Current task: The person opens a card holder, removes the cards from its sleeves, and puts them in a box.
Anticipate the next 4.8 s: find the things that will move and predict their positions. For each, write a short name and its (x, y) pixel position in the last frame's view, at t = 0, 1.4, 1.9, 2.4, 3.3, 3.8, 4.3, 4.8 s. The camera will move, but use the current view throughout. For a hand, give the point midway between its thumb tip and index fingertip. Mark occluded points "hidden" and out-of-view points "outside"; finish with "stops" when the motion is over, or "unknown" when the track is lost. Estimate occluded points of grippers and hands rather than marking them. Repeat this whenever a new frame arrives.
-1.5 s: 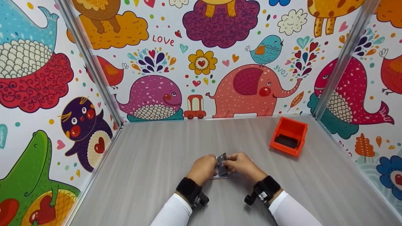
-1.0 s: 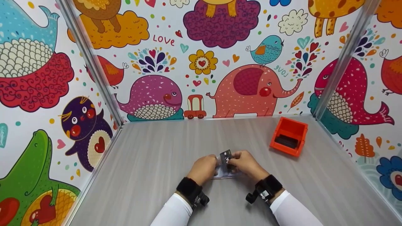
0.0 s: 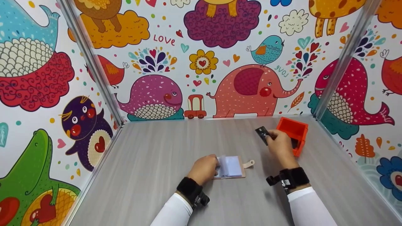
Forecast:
black card: (264, 135) (284, 140) (282, 140) (282, 141) (288, 142) stops
right hand: (265, 138) (288, 145) (284, 149) (284, 149) (265, 144) (237, 156) (229, 168) (230, 169)

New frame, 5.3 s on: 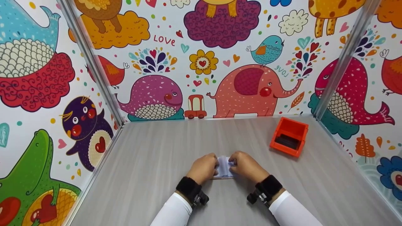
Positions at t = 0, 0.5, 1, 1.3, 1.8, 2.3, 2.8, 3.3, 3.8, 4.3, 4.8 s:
pink card holder with clear sleeves: (224, 168) (224, 168) (222, 168) (222, 168) (223, 168) (224, 167) (224, 167) (222, 169) (223, 170) (223, 175) (224, 176)
right hand: (231, 169) (231, 169) (223, 168) (222, 172) (231, 164) (235, 160) (236, 165) (226, 169) (225, 169) (226, 167) (227, 165)

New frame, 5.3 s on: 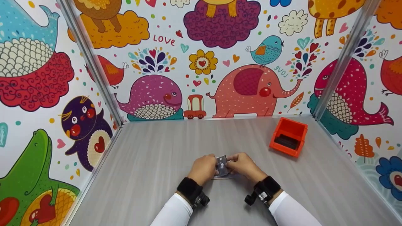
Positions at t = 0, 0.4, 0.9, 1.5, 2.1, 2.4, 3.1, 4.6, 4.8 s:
pink card holder with clear sleeves: (223, 176) (221, 175) (220, 175) (224, 168) stops
black card: (222, 165) (222, 164) (223, 164) (243, 151) (269, 135) (283, 134) (285, 140) hidden (287, 141)
right hand: (225, 166) (226, 165) (224, 167) (245, 153) (271, 138) (284, 136) (290, 145) (269, 142) (253, 146)

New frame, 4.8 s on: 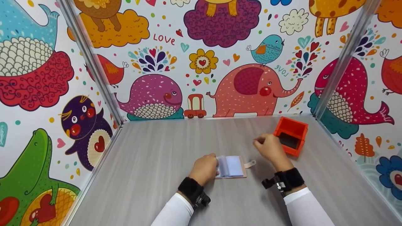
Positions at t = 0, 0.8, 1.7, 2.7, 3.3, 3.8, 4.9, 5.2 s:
right hand: (254, 145) (231, 165) (233, 168) (231, 166) (222, 168) (223, 169) (229, 165) (234, 165)

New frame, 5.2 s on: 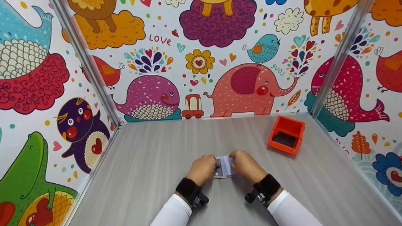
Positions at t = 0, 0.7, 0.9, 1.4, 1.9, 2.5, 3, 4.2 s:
pink card holder with clear sleeves: (223, 168) (223, 168) (222, 170) (222, 171) (223, 172) (223, 176) (223, 176) (222, 172)
black card: hidden (217, 167) (217, 167) (217, 167) (218, 167) (220, 165) (221, 164) (226, 159)
right hand: (232, 164) (226, 168) (222, 169) (223, 168) (223, 167) (225, 166) (224, 165) (227, 161)

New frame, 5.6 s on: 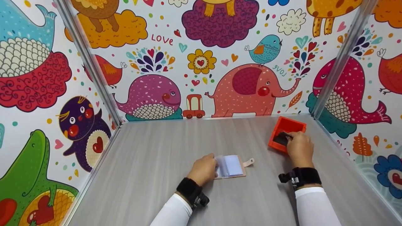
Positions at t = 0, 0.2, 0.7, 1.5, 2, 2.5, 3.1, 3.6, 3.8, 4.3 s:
right hand: (289, 139) (286, 142) (283, 146) (282, 149) (272, 140) (251, 146) (230, 163) stops

